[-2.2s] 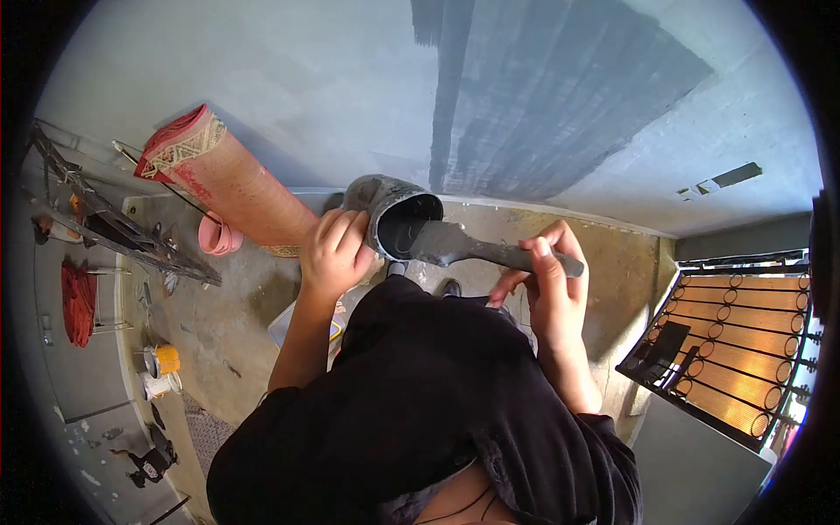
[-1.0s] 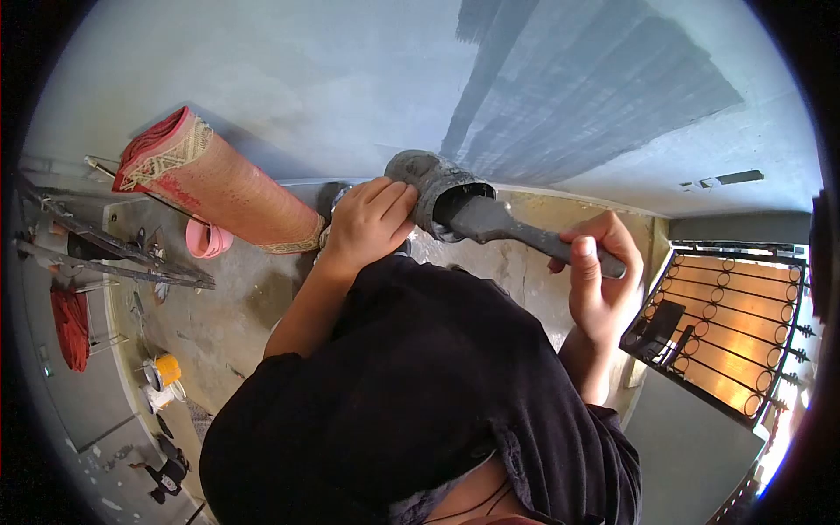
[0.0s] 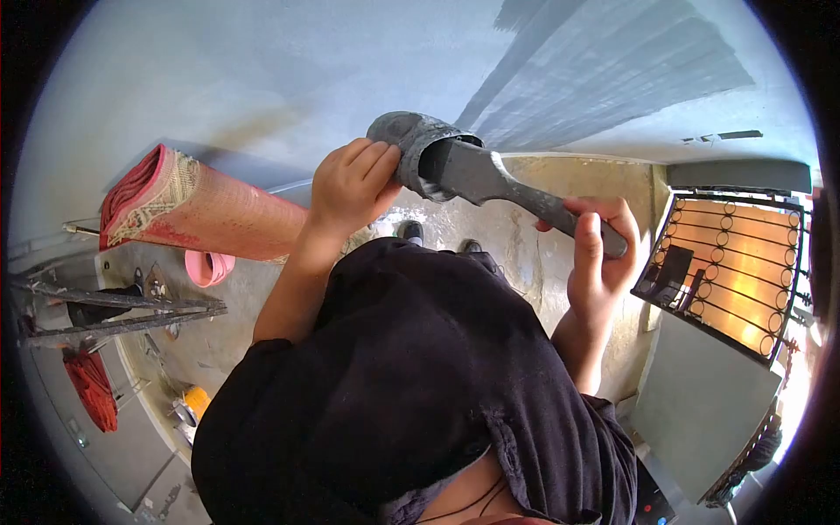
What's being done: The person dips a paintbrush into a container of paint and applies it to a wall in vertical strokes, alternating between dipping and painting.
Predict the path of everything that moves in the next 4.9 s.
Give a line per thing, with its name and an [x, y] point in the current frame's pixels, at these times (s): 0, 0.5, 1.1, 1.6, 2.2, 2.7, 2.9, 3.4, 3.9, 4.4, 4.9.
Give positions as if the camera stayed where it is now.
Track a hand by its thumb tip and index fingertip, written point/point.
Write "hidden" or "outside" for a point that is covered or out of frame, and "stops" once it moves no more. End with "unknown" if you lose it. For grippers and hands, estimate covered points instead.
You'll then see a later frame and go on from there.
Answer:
paint-covered grey jug: [421, 154] [409, 154] [385, 158] [403, 155] [482, 162] [536, 176] [545, 189] [532, 174] [444, 135] [374, 146] [369, 173]
wide grey paintbrush: [517, 193] [464, 236] [472, 217] [501, 216] [596, 226] [649, 232] [649, 229] [649, 226] [570, 155] [510, 151] [505, 89]
left hand: [390, 187]/[396, 150] [368, 174]/[379, 148] [350, 181]/[357, 152] [368, 179]/[376, 150] [442, 186]/[458, 153] [505, 203]/[515, 174] [520, 216]/[526, 191] [503, 200]/[509, 174] [418, 162]/[414, 139] [353, 170]/[346, 149] [352, 197]/[342, 178]
right hand: [579, 211]/[564, 207] [491, 303]/[495, 262] [557, 228]/[542, 230] [608, 222]/[568, 222] [666, 265]/[626, 247] [667, 267]/[671, 242] [665, 259]/[661, 237] [684, 252]/[667, 233] [636, 218]/[609, 190] [509, 199]/[507, 184] [508, 134]/[510, 128]

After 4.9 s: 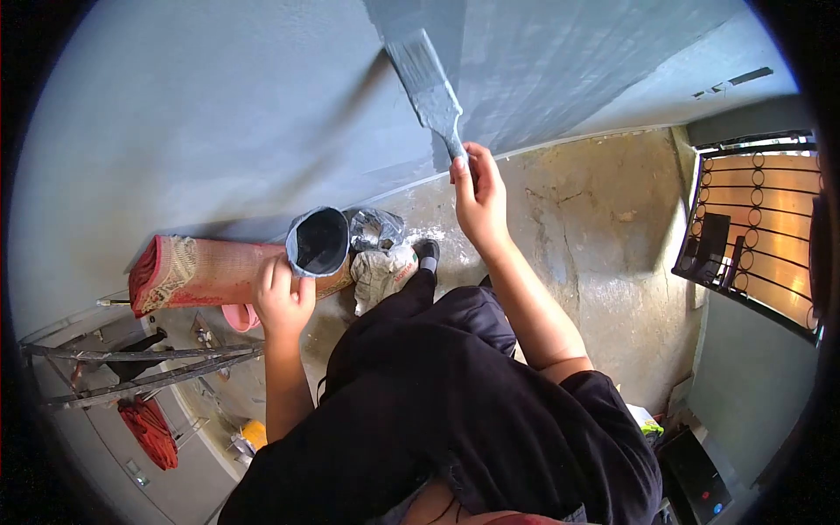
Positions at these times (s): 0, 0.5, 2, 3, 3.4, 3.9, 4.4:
paint-covered grey jug: [318, 243] [322, 244] [330, 242] [335, 251] [394, 280] [413, 285] [408, 294]
wide grey paintbrush: [438, 109] [439, 100] [432, 120] [439, 159] [431, 154] [435, 172] [442, 182]
left hand: [306, 271]/[291, 257] [309, 268]/[297, 257] [318, 266]/[305, 253] [329, 270]/[318, 246] [394, 284]/[380, 269] [410, 294]/[401, 280] [404, 295]/[391, 287]
right hand: [455, 162]/[458, 152] [453, 149]/[456, 136] [442, 154]/[445, 144] [450, 183]/[452, 175] [447, 178]/[449, 168] [453, 194]/[454, 186] [458, 205]/[459, 196]

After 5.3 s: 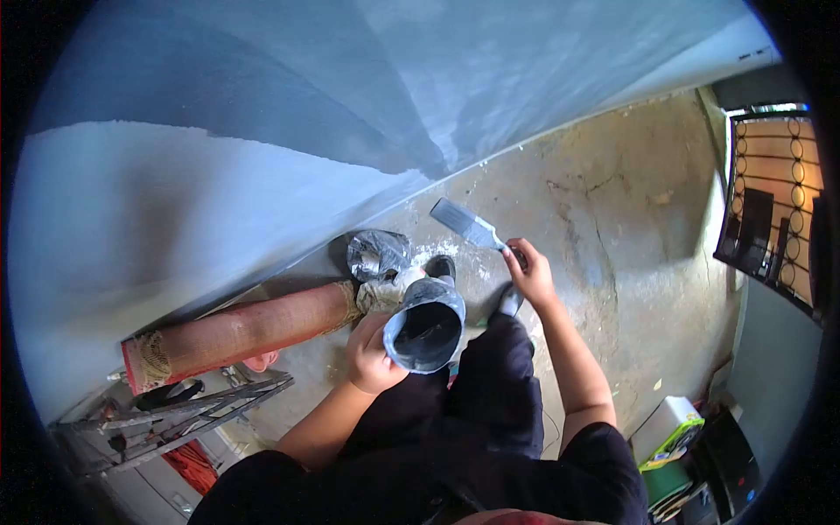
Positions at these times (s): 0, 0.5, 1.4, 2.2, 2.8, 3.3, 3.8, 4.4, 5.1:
paint-covered grey jug: [425, 327] [417, 331] [374, 238] [361, 254] [352, 267] [346, 262] [345, 267] stops
wide grey paintbrush: [478, 232] [431, 185] [447, 184] [424, 185] [426, 191] [426, 191] [429, 189] [434, 198] [437, 201]
left hand: [412, 339]/[405, 322] [412, 340]/[400, 328] [387, 251]/[371, 245] [372, 265]/[364, 266] [364, 276]/[355, 277] [357, 269]/[351, 273] [355, 276]/[349, 277] [354, 286]/[349, 286] [352, 279]/[347, 279]
right hand: [505, 252]/[510, 247] [451, 214]/[451, 209] [455, 213]/[455, 209] [435, 214]/[440, 218] [436, 217]/[442, 221] [432, 216]/[440, 222] [435, 214]/[441, 219] [440, 216]/[447, 220] [440, 226]/[446, 229]

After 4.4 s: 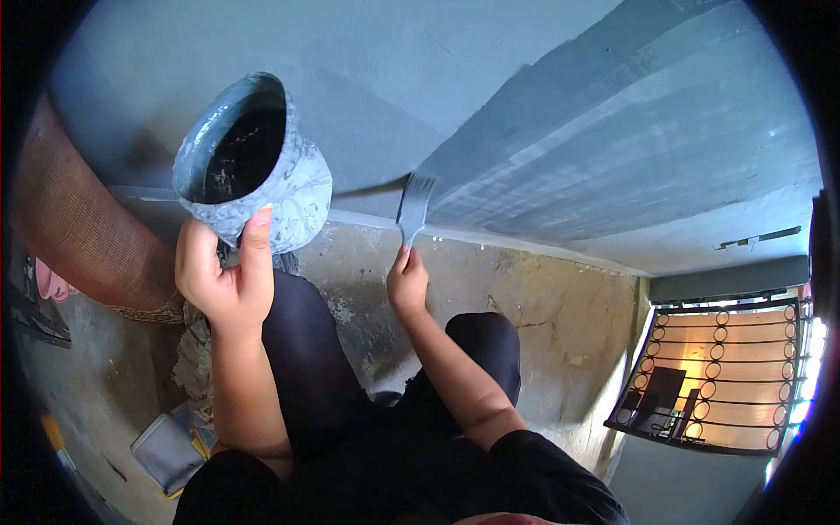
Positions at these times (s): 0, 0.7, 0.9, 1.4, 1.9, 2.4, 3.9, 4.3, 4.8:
paint-covered grey jug: [253, 167] [265, 158] [272, 159] [266, 174] [255, 191] [239, 205] [274, 205] [283, 198] [280, 200]
wide grey paintbrush: [412, 218] [420, 221] [402, 225] [396, 222] [394, 242] [391, 251] [380, 243] [391, 242] [383, 244]
left hand: [254, 212]/[240, 204] [265, 190]/[252, 186] [277, 186]/[251, 201] [270, 218]/[242, 228] [267, 219]/[246, 220] [253, 241]/[229, 245] [255, 242]/[241, 217] [267, 241]/[256, 214] [264, 246]/[253, 220]
right hand: [406, 246]/[404, 260] [401, 256]/[399, 269] [393, 254]/[393, 265] [386, 251]/[384, 256] [379, 267]/[379, 277] [382, 275]/[384, 283] [375, 262]/[375, 274] [385, 262]/[387, 273] [382, 270]/[387, 278]

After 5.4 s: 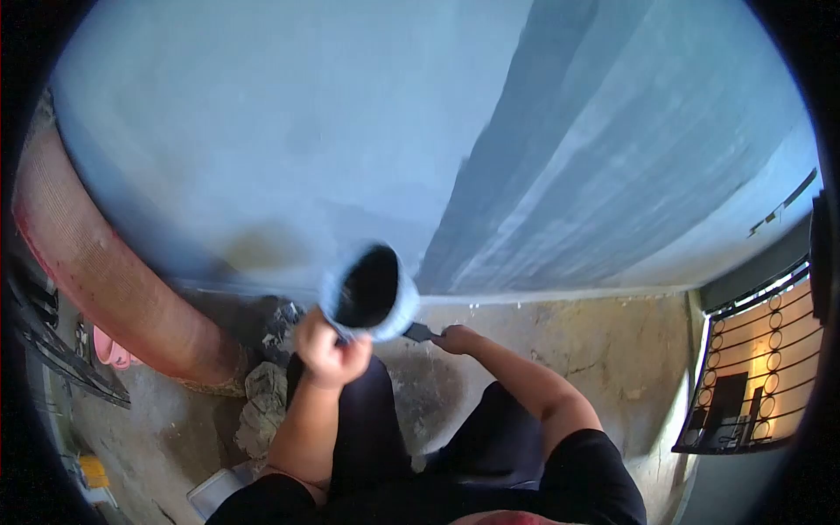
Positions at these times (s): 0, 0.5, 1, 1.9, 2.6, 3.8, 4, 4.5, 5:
paint-covered grey jug: [369, 291] [407, 256] hidden [115, 420] [138, 336] [130, 300] [147, 313] [154, 299] [153, 297]
wide grey paintbrush: [425, 335] [514, 271] [744, 409] hidden hidden hidden hidden hidden hidden
left hand: [368, 321]/[352, 308] [345, 356]/[283, 316] unknown
right hand: [429, 336]/[443, 343] [568, 328]/[572, 303] [746, 476]/[745, 431] unknown

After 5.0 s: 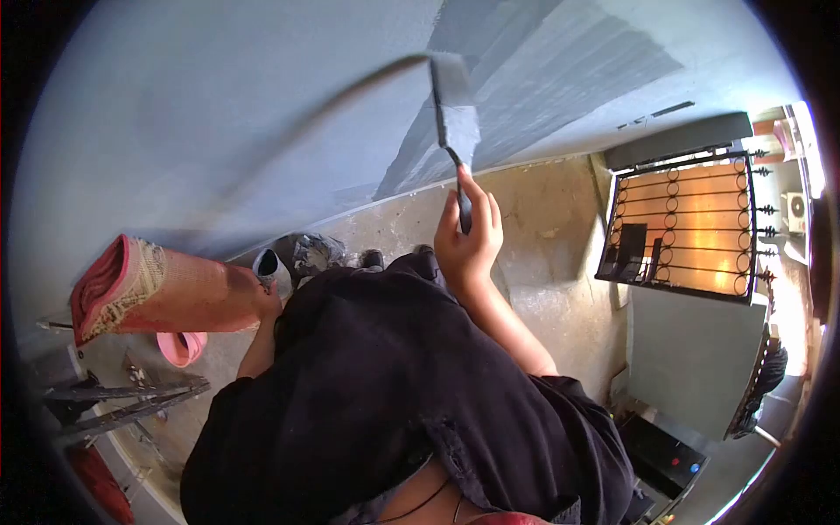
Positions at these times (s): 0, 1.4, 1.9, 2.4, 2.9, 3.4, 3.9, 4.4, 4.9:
paint-covered grey jug: [272, 272] [270, 280] [269, 282] [271, 284] [276, 297] [302, 346] [336, 386] [303, 373] [298, 381]
wide grey paintbrush: [459, 131] [442, 141] [426, 142] [417, 151] [423, 148] [426, 156] [532, 76] [572, 81] [529, 115]
left hand: [274, 279]/[266, 286] [273, 286]/[265, 292] [274, 291]/[266, 298] [276, 295]/[268, 301] [280, 305]/[274, 311] [311, 354]/[306, 363] [344, 389]/[339, 400] [311, 379]/[307, 390] [307, 385]/[301, 394]
right hand: [456, 196]/[465, 166] [433, 198]/[443, 178] [424, 192]/[431, 173] [420, 199]/[426, 185] [424, 200]/[430, 181] [441, 205]/[440, 185] [518, 148]/[535, 121] [543, 148]/[571, 118] [511, 176]/[533, 150]

